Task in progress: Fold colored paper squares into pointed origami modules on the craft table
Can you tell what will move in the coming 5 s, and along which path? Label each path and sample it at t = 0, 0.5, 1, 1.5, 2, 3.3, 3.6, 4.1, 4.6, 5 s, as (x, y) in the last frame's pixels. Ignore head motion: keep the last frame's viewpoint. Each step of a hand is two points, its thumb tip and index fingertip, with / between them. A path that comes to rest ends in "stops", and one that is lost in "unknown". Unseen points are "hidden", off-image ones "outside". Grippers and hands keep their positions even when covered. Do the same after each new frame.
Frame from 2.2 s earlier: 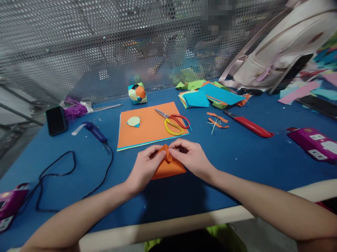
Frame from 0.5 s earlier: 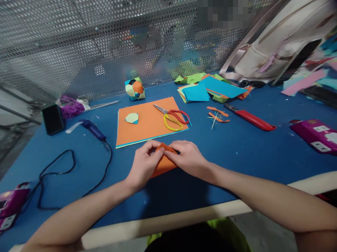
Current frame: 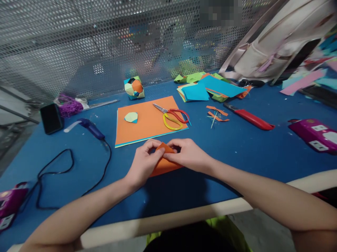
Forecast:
left hand: (164, 148)/(165, 151) (164, 148)/(165, 152) (166, 151)/(167, 150) (164, 154)/(166, 150) (162, 150)/(167, 146) (165, 152)/(165, 149) (165, 153)/(165, 151) (164, 157)/(167, 152) stops
right hand: (165, 154)/(169, 156) (166, 151)/(167, 154) (168, 150)/(174, 153) (169, 151)/(172, 153) (170, 150)/(174, 152) (170, 149)/(164, 151) (172, 151)/(162, 153) (176, 154)/(165, 157) (173, 158)/(161, 158) (172, 157)/(161, 158)

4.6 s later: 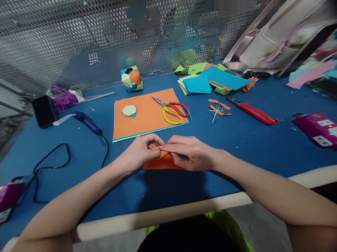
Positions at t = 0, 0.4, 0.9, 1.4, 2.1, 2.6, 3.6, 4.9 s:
folded orange paper square: (164, 160) (164, 160) (164, 162) (165, 160) (166, 153) (160, 144) (164, 137) (163, 142)
left hand: (163, 153)/(164, 149) (164, 153)/(164, 148) (164, 154)/(163, 149) (166, 151)/(163, 148) (162, 144)/(163, 146) (158, 136)/(161, 133) (161, 140)/(165, 126) (164, 135)/(162, 138)
right hand: (173, 154)/(160, 153) (172, 152)/(161, 153) (171, 155)/(159, 155) (168, 149)/(167, 151) (170, 143)/(168, 146) (159, 136)/(158, 136) (166, 129)/(167, 131) (168, 136)/(167, 135)

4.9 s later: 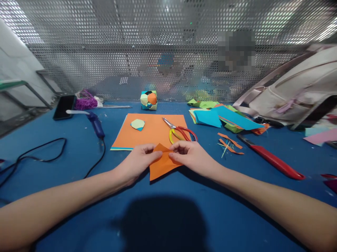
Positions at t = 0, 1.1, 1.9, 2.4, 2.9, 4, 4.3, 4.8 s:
folded orange paper square: (163, 162) (165, 164) (167, 162) (165, 167) (164, 169) (162, 170) (163, 171) (165, 174)
left hand: (166, 154)/(164, 158) (166, 154)/(163, 160) (162, 157)/(164, 155) (167, 157)/(163, 157) (166, 160)/(163, 159) stops
right hand: (170, 156)/(169, 156) (169, 156)/(169, 154) (172, 155)/(169, 154) (173, 157)/(167, 159) (172, 160)/(164, 152) (170, 158)/(165, 155) (168, 159)/(166, 159) (169, 161)/(166, 167)

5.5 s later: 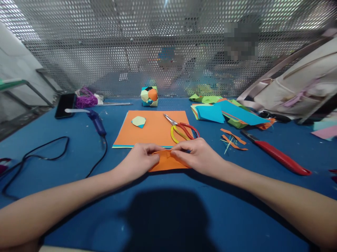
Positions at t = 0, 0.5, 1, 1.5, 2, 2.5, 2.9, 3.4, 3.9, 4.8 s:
folded orange paper square: (168, 161) (166, 172) (165, 171) (167, 171) (166, 169) (168, 171) (168, 171) (168, 165) (166, 153) (169, 162)
left hand: (162, 156)/(169, 156) (164, 159)/(167, 163) (160, 159)/(162, 162) (165, 161)/(168, 158) (165, 160)/(166, 158) (166, 162)/(166, 161) (165, 163)/(167, 161) (164, 158)/(160, 156) (162, 153)/(157, 150) (166, 158)/(167, 154)
right hand: (174, 152)/(170, 157) (171, 159)/(168, 164) (169, 158)/(168, 161) (172, 156)/(173, 160) (168, 153)/(168, 151) (170, 153)/(169, 157) (170, 155)/(171, 160) (167, 157)/(169, 152) (166, 154)/(166, 132) (169, 151)/(169, 150)

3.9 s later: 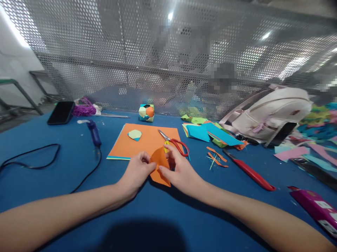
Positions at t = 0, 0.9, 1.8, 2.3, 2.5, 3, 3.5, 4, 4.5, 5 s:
folded orange paper square: (161, 167) (163, 175) (161, 179) (164, 177) (164, 177) (165, 172) (164, 175) (166, 174) stops
left hand: (157, 166)/(152, 163) (160, 171)/(161, 167) (161, 175)/(160, 170) (161, 174)/(161, 169) (163, 175)/(160, 168) (159, 164)/(162, 174) (157, 163)/(157, 173) (159, 163)/(162, 166) stops
right hand: (161, 167)/(161, 147) (163, 164)/(163, 164) (165, 173)/(155, 172) (163, 170)/(162, 170) (164, 169)/(164, 171) (167, 166)/(170, 169) (163, 169)/(166, 169) (164, 167)/(164, 166) (166, 165)/(164, 164) (166, 167)/(165, 167)

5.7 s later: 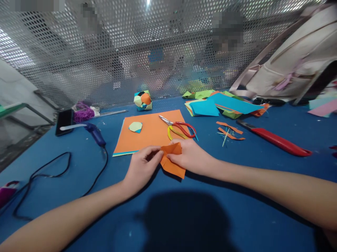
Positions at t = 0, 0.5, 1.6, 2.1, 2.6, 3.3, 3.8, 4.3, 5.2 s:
folded orange paper square: (173, 160) (173, 161) (174, 165) (176, 176) (178, 183) (176, 184) (176, 182) (175, 181) (179, 181)
left hand: (163, 153)/(164, 152) (165, 154)/(163, 159) (165, 159)/(162, 164) (170, 172)/(163, 175) (169, 174)/(162, 177) (170, 171)/(168, 174) (171, 170)/(168, 174) (170, 167)/(164, 172) (172, 170)/(174, 173)
right hand: (171, 155)/(171, 157) (172, 155)/(169, 156) (166, 162)/(171, 156) unknown

